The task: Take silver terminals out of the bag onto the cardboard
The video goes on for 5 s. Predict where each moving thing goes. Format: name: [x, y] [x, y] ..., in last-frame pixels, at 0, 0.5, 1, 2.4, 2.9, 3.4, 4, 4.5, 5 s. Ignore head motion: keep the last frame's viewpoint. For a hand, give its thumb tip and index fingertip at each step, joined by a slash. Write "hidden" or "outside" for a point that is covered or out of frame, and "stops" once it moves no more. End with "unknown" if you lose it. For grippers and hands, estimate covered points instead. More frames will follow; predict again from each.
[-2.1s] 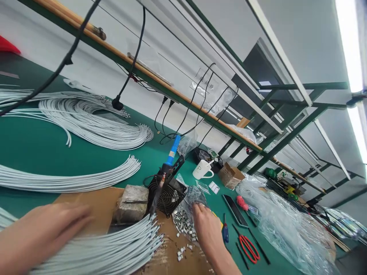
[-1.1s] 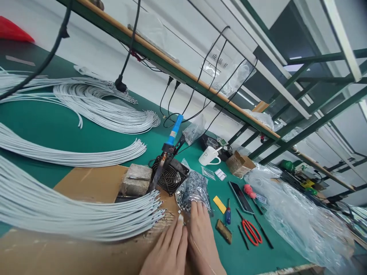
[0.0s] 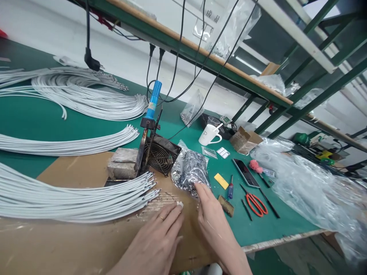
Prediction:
clear plastic bag of silver terminals: [192, 170] [192, 170] [196, 170] [200, 171] [200, 170] stops
pile of loose silver terminals: [179, 205] [179, 208] [180, 200] hidden [191, 208] [185, 213] stops
left hand: [172, 233]/[184, 215] [173, 221]/[181, 200] [183, 208]/[184, 197] [182, 199]/[188, 200] [181, 207]/[192, 206] [176, 204]/[188, 206] [166, 203]/[179, 189] [176, 189]/[178, 188] [173, 206]/[184, 204]
right hand: [192, 197]/[189, 184] [208, 188]/[197, 177] [210, 184]/[197, 174] [211, 186]/[199, 176] [211, 185]/[200, 179] [210, 185]/[199, 177] [208, 184]/[198, 176] [207, 183]/[196, 175] [208, 187]/[196, 179]

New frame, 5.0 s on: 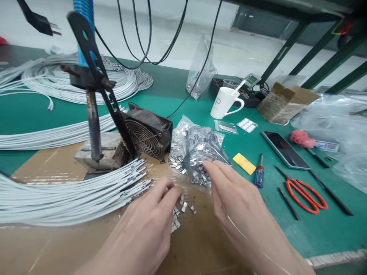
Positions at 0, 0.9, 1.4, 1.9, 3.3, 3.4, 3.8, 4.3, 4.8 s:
clear plastic bag of silver terminals: [200, 151] [193, 153] [187, 153] [188, 154] [192, 155] [192, 155] [194, 154] [195, 154] [196, 156]
pile of loose silver terminals: [180, 211] [171, 217] [184, 211] [187, 208] [176, 211] [175, 210] [182, 206] [184, 208] [186, 208]
left hand: [165, 203]/[184, 198] [144, 223]/[167, 221] [148, 222]/[185, 185] [175, 199]/[187, 179] [147, 212]/[168, 207] [147, 211]/[169, 206] [154, 205]/[180, 186] [157, 204]/[182, 192] [162, 197]/[184, 191]
right hand: [216, 178]/[198, 165] [199, 199]/[184, 177] [199, 187]/[198, 170] [201, 153]/[198, 151] [193, 221]/[184, 211] [192, 226]/[181, 217] [214, 196]/[200, 196] [217, 199]/[209, 212] [222, 198]/[212, 212]

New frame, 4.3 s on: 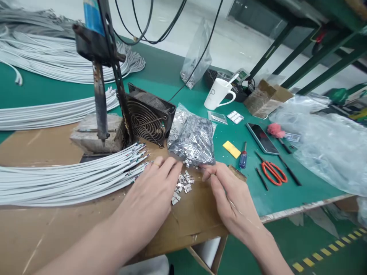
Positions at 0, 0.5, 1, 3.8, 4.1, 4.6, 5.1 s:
small brown abrasive pad: [238, 174] [238, 174] [238, 174] [238, 174] [236, 177] [233, 193] [130, 162]
left hand: [159, 183]/[180, 173] [163, 177]/[182, 172] [158, 186]/[180, 183] unknown
right hand: [214, 175]/[206, 185] [217, 174]/[209, 186] [220, 172]/[211, 183] [208, 194]/[202, 206] [247, 176]/[250, 180] [263, 188]/[264, 192] [128, 156]/[143, 157]

